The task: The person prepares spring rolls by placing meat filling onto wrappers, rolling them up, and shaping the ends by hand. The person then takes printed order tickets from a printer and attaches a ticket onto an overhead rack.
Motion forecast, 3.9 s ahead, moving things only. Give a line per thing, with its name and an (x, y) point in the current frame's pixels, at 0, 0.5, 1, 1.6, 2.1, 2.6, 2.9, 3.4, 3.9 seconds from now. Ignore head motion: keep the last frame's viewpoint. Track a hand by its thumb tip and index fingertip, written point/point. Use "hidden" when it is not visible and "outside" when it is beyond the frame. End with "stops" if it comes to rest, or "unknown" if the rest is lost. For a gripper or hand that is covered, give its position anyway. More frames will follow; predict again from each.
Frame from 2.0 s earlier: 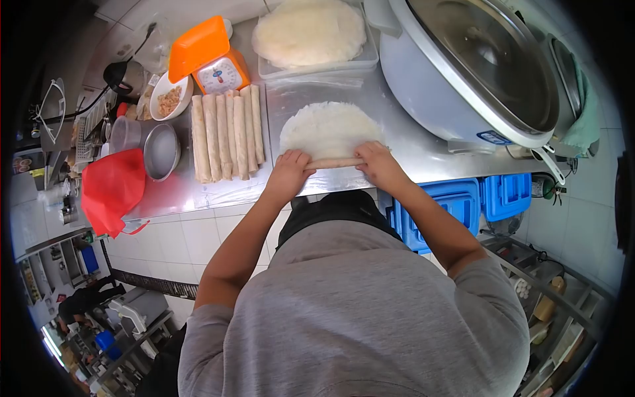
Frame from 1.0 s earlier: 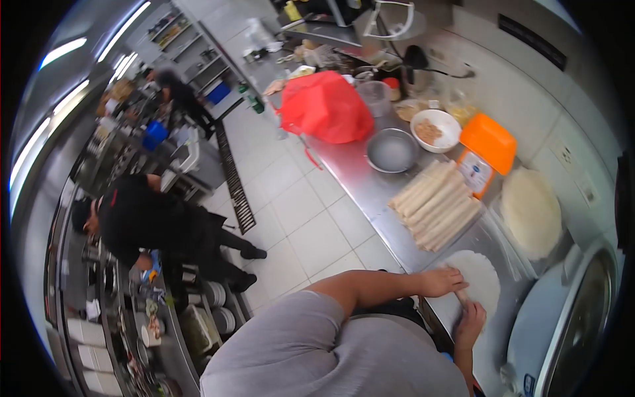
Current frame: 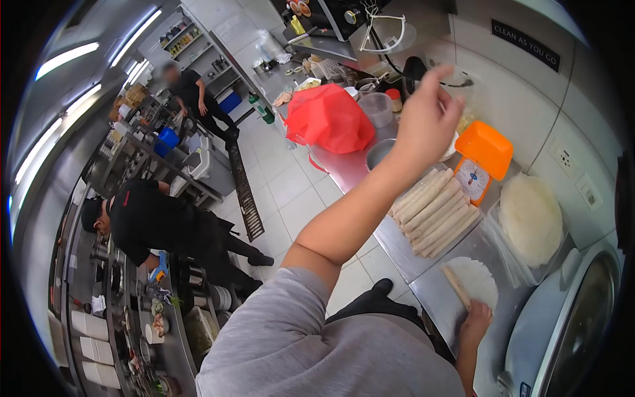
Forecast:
spring roll in thin white wrapper: (461, 288) (465, 290) (465, 292) (466, 294) (469, 293) (476, 293) (479, 288) (485, 280) (491, 271)
left hand: (460, 104)/(446, 73) (459, 304)/(471, 298) (452, 303)/(464, 295) (454, 297)/(463, 293) (458, 287)/(462, 284) (467, 290)/(473, 286) (472, 283)/(477, 281) (476, 275)/(486, 268) (483, 274)/(497, 261)
right hand: (472, 310)/(474, 302) (469, 312)/(470, 302) (468, 313)/(471, 301) (467, 314)/(472, 300) (474, 311)/(475, 299) (475, 305)/(476, 299) (481, 299)/(483, 293) (488, 292)/(494, 279) (491, 279)/(497, 266)

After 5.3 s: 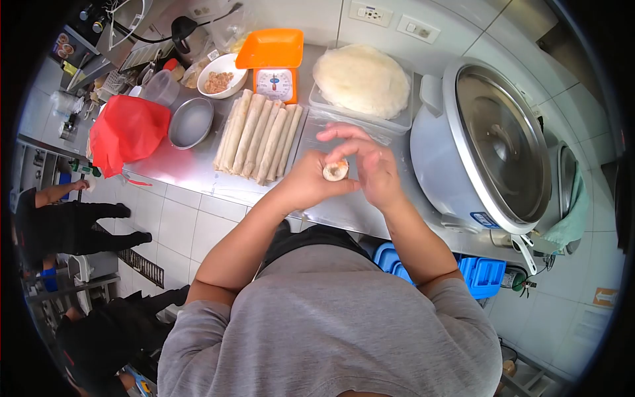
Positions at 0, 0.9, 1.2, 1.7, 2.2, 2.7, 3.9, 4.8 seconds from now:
spring roll in thin white wrapper: (335, 172) (328, 166) (328, 169) (310, 159) (325, 159) (332, 158) (322, 154) (325, 168)
left hand: (355, 183)/(344, 185) (353, 180)/(336, 182) (357, 179)/(343, 182) (344, 158)/(331, 168) (348, 127)/(335, 139) (350, 157)/(336, 155) (341, 153)/(331, 161) (356, 172)/(346, 176)
right hand: (374, 159)/(331, 160) (354, 189)/(340, 156) (340, 201)/(334, 166) (351, 152)/(342, 167) (343, 164)/(349, 139) (339, 176)/(346, 139) (319, 182)/(323, 152) (329, 203)/(329, 166)

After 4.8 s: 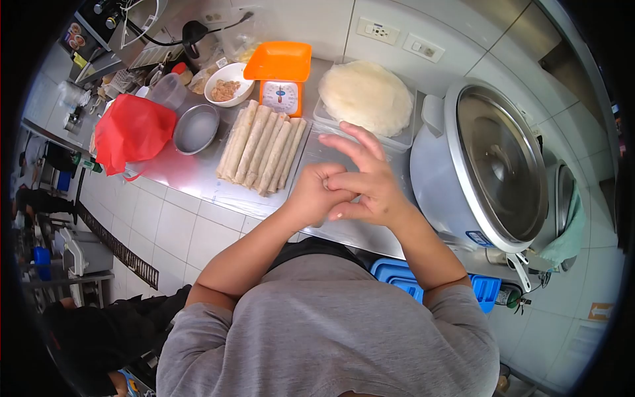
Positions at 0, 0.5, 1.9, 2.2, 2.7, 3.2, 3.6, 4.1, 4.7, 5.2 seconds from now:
spring roll in thin white wrapper: (326, 185) (304, 170) hidden hidden hidden hidden hidden hidden hidden hidden
white printed order ticket: hidden hidden (75, 42) (75, 42) (75, 42) hidden (68, 89) (81, 115) (55, 80) hidden
white printed order ticket: hidden hidden hidden hidden hidden hidden (66, 80) (79, 108) (75, 102) (65, 112)
left hand: (356, 190)/(346, 193) (241, 138)/(228, 114) (137, 266)/(139, 270) (118, 250)/(118, 249) (75, 179)/(76, 178) (65, 116)/(68, 112) (62, 83)/(70, 76) (80, 105)/(88, 98) (74, 105)/(74, 102) (64, 116)/(64, 111)
right hand: (329, 219)/(331, 184) (293, 163)/(292, 160) (70, 177)/(69, 168) (87, 143)/(86, 137) (59, 89)/(60, 82) unknown

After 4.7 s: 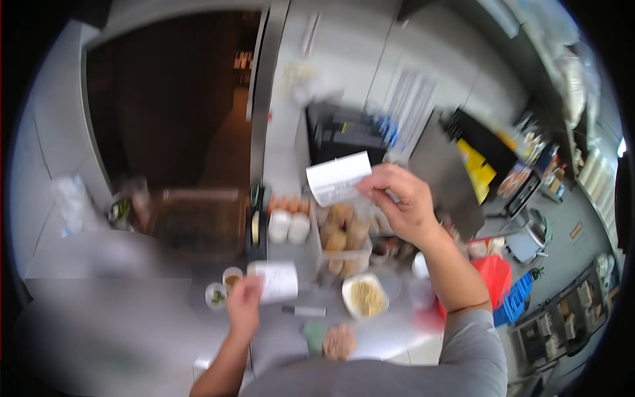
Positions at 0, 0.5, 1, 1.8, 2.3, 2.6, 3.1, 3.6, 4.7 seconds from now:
white printed order ticket: (339, 179) outside hidden hidden outside outside outside hidden hidden
white printed order ticket: (273, 282) (243, 311) (235, 314) (241, 284) (246, 259) (264, 282) (287, 315) (304, 337) hidden
white printed order ticket: (316, 89) (316, 89) (309, 91) (263, 262) (397, 12) (485, 13) (522, 21) hidden hidden
long white printed order ticket: hidden hidden hidden (177, 256) (212, 248) (233, 270) (267, 280) (307, 291) outside
short white printed order ticket: hidden hidden hidden (218, 229) (237, 254) (256, 270) (288, 296) (284, 327) hidden
left hand: (259, 289)/(259, 281) (232, 321)/(229, 307) (232, 323)/(229, 310) (198, 227)/(218, 216) (211, 244)/(214, 231) (226, 264)/(230, 251) (269, 273)/(270, 260) (270, 321)/(277, 320) unknown
right hand: (370, 189)/(366, 183) outside (321, 75)/(328, 58) (281, 271)/(266, 242) (441, 33)/(431, 17) (495, 13)/(489, 1) (305, 291)/(283, 256) (309, 282)/(302, 274) outside

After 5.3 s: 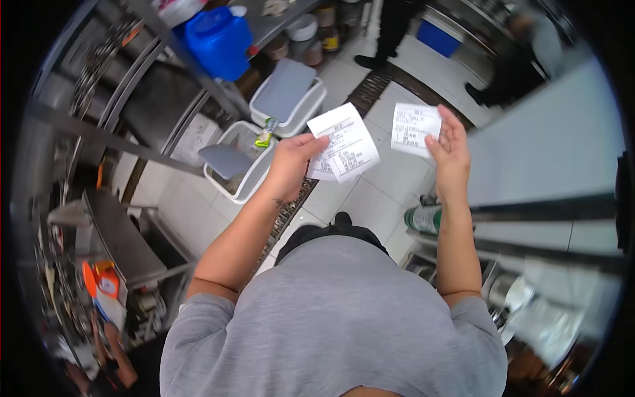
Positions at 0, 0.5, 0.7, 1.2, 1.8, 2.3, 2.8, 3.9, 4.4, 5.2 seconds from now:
white printed order ticket: (321, 168) (264, 44) (264, 24) outside (230, 1) (210, 158) (110, 239) hidden hidden hidden
long white printed order ticket: (344, 142) (262, 24) (251, 9) outside outside (196, 128) (113, 212) hidden hidden hidden
short white printed order ticket: (416, 130) (312, 9) outside hidden hidden hidden hidden hidden hidden hidden
left hand: (326, 137)/(334, 140) (249, 27)/(258, 34) (240, 14)/(244, 21) outside outside/(213, 6) (182, 171)/(181, 179) (113, 221)/(107, 230) unknown
right hand: (426, 137)/(438, 110) (321, 5)/outside outside unknown

